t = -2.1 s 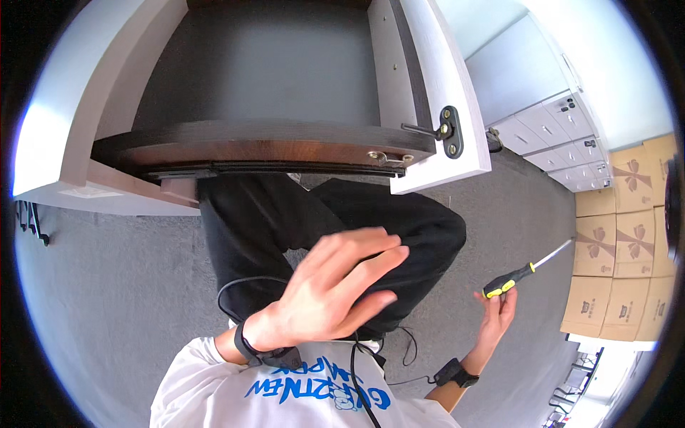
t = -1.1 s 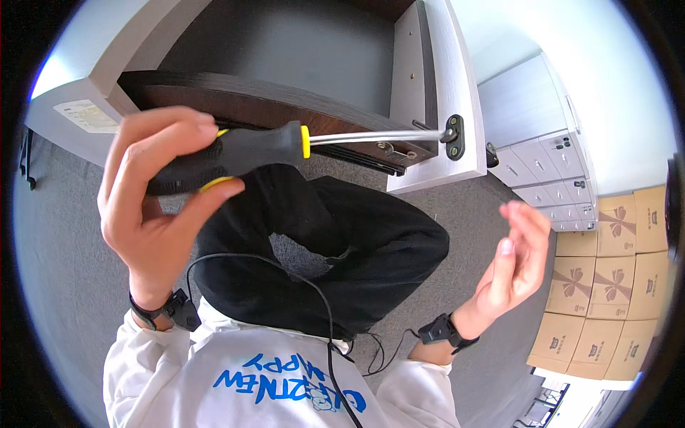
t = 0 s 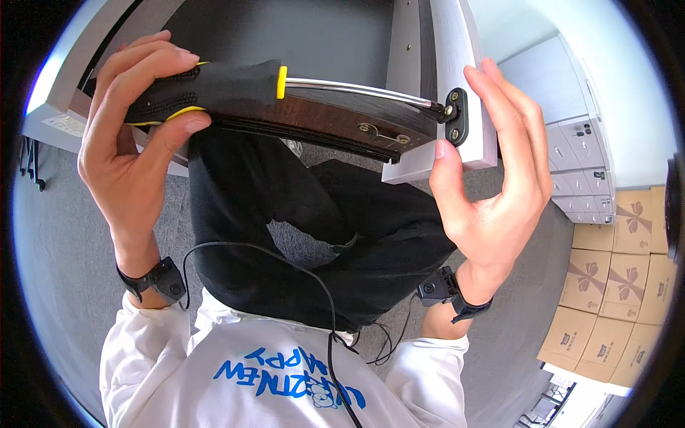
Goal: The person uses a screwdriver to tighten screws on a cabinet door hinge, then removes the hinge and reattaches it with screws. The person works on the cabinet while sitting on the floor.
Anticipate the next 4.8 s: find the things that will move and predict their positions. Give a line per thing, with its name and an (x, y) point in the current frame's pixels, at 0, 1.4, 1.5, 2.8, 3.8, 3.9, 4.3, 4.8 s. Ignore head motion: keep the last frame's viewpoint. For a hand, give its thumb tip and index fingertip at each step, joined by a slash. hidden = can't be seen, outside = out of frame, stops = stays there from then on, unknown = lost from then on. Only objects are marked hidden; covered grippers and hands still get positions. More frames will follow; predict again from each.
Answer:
black and yellow screwdriver: (268, 81) (261, 71) (262, 73) (258, 71) (270, 46) (270, 45) (274, 31) (273, 45)
left hand: (199, 120)/(184, 71) (184, 113)/(176, 60) (185, 114)/(177, 61) (179, 109)/(171, 58) (168, 47)/(194, 23) (170, 43)/(195, 20) (181, 14)/outside (190, 37)/(212, 26)
right hand: (459, 144)/(470, 70) (454, 144)/(470, 71) (455, 143)/(470, 71) (455, 147)/(467, 76) (455, 148)/(466, 77) (455, 148)/(466, 76) (455, 148)/(466, 78) (492, 159)/(505, 84)

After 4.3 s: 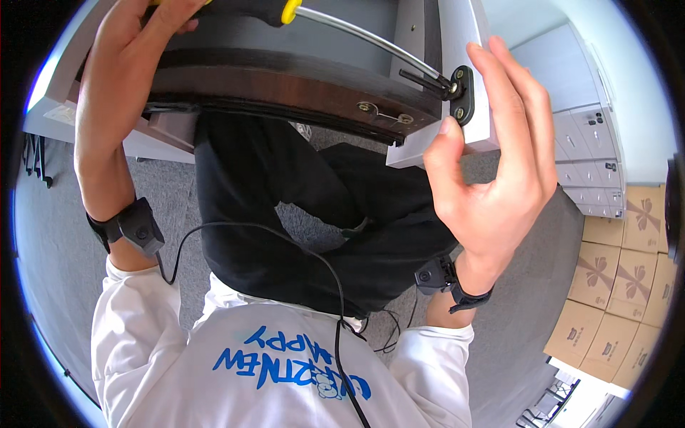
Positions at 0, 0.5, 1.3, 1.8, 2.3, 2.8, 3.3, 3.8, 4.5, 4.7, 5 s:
black and yellow screwdriver: (278, 9) (278, 23) (252, 38) (266, 38) (271, 32) (272, 29) (274, 23) (281, 13) (285, 12) (280, 14) (279, 9)
left hand: outside (194, 17)/(216, 8) (190, 36)/(209, 15) (200, 38)/(211, 11) (215, 54)/(214, 9) (219, 26)/(216, 17) (180, 49)/outside (164, 22)/outside (160, 16)/outside (205, 1)/outside (186, 16)/outside
right hand: (465, 121)/(473, 48) (504, 131)/(514, 56) (500, 117)/(488, 128) (511, 117)/(486, 126) (508, 109)/(485, 124) (494, 108)/(487, 120) (490, 106)/(488, 114) (493, 109)/(487, 116) (500, 105)/(490, 113) stops

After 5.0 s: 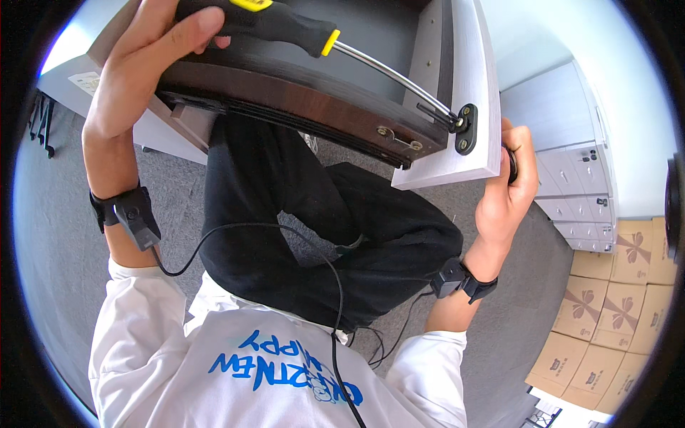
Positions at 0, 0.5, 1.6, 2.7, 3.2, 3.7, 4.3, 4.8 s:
black and yellow screwdriver: (319, 39) (320, 36) (314, 47) (315, 47) (312, 48) (308, 53) (314, 46) (320, 48)
left hand: (240, 26)/outside (227, 21)/outside (238, 28)/outside (197, 43)/outside (209, 21)/(219, 8) (190, 37)/(210, 15) (206, 19)/outside (195, 34)/(210, 10)

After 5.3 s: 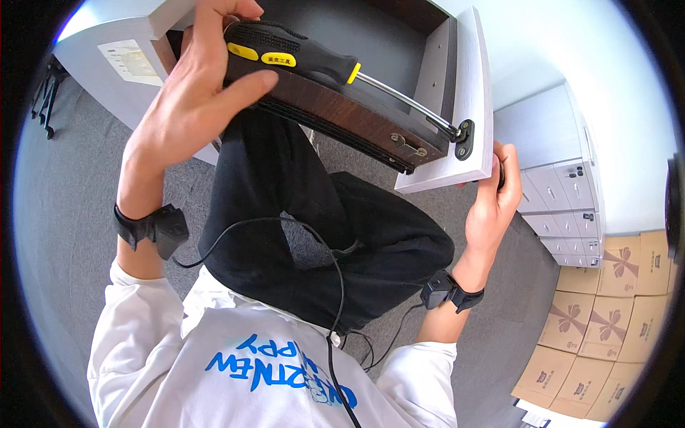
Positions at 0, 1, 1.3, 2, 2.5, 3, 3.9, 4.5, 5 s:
black and yellow screwdriver: (344, 70) (344, 61) (342, 57) (341, 58) (343, 60) (340, 66) (241, 112) (239, 164) (263, 175)
small brass screw: (458, 133) (457, 130) (454, 128) (453, 127) (455, 128) (454, 131) (448, 138) (378, 186) (368, 205)
left hand: (258, 63)/(252, 9) (253, 29)/(271, 12) (265, 35)/(287, 5) (258, 20)/(277, 3) (247, 27)/(250, 3) (235, 46)/(247, 7) (127, 142)/(126, 87) (139, 181)/(139, 126) (173, 177)/(169, 127)
right hand: (488, 149)/(477, 162) (487, 146)/(477, 156) (480, 144)/(477, 150) (482, 145)/(475, 154) (485, 148)/(477, 156) (485, 147)/(478, 155) (518, 194)/(551, 156) (362, 205)/(381, 182) (363, 207)/(364, 197)

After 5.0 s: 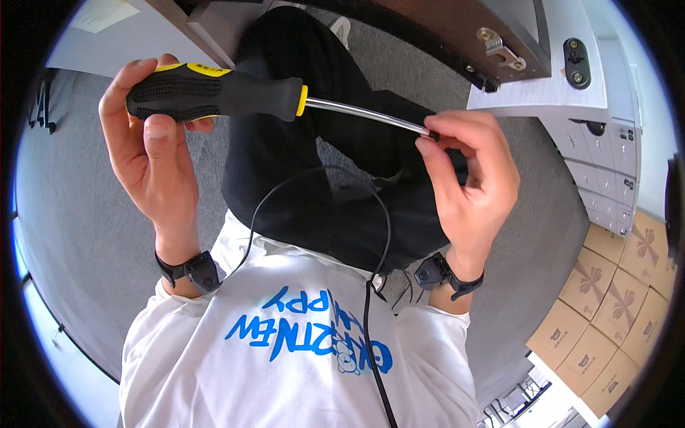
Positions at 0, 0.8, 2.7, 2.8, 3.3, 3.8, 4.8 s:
black and yellow screwdriver: (288, 98) (269, 140) (194, 151) (188, 137) (158, 172) (163, 157) (218, 163)
left hand: (156, 127)/(147, 64) (215, 169)/(183, 110) (144, 177)/(136, 136) (125, 169)/(131, 123) (112, 170)/(128, 125) (112, 151)/(132, 111) (143, 193)/(122, 151)
right hand: (427, 138)/(432, 125) (351, 184)/(347, 182) (443, 246)/(424, 232) unknown

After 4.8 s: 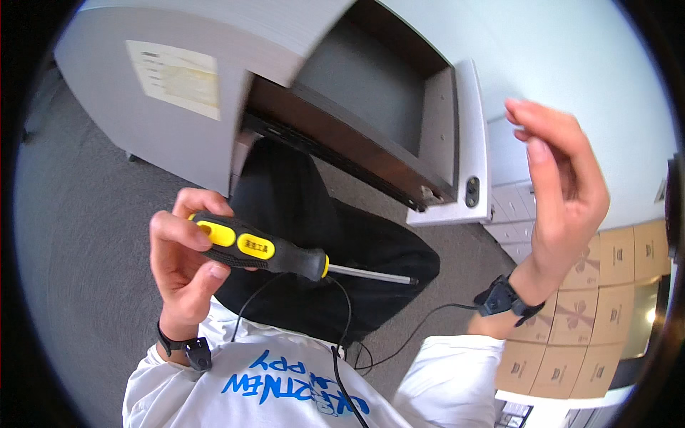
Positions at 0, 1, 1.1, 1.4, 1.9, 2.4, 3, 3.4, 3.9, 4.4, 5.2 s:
black and yellow screwdriver: (302, 262) (406, 157) (405, 155) (394, 143) (402, 139) (404, 137) (413, 106) (389, 100) (397, 108) (406, 114) (395, 118)
left hand: (227, 275)/(203, 239) (313, 160)/(329, 116) (310, 159)/(327, 115) (270, 133)/(276, 86) (311, 139)/(295, 73) (305, 122)/(310, 62) (374, 76)/(390, 39) (335, 71)/(334, 39) (336, 85)/(333, 42) (391, 74)/(349, 59) (372, 83)/(343, 67)
right hand: (538, 144)/(519, 114) (458, 213)/(488, 178) (458, 213)/(488, 178) (458, 213)/(490, 178) (467, 212)/(489, 177) (469, 211)/(490, 177) (479, 220)/(495, 182) (470, 214)/(477, 195) (471, 209)/(478, 197) (472, 206)/(474, 192) (471, 203)/(473, 197)

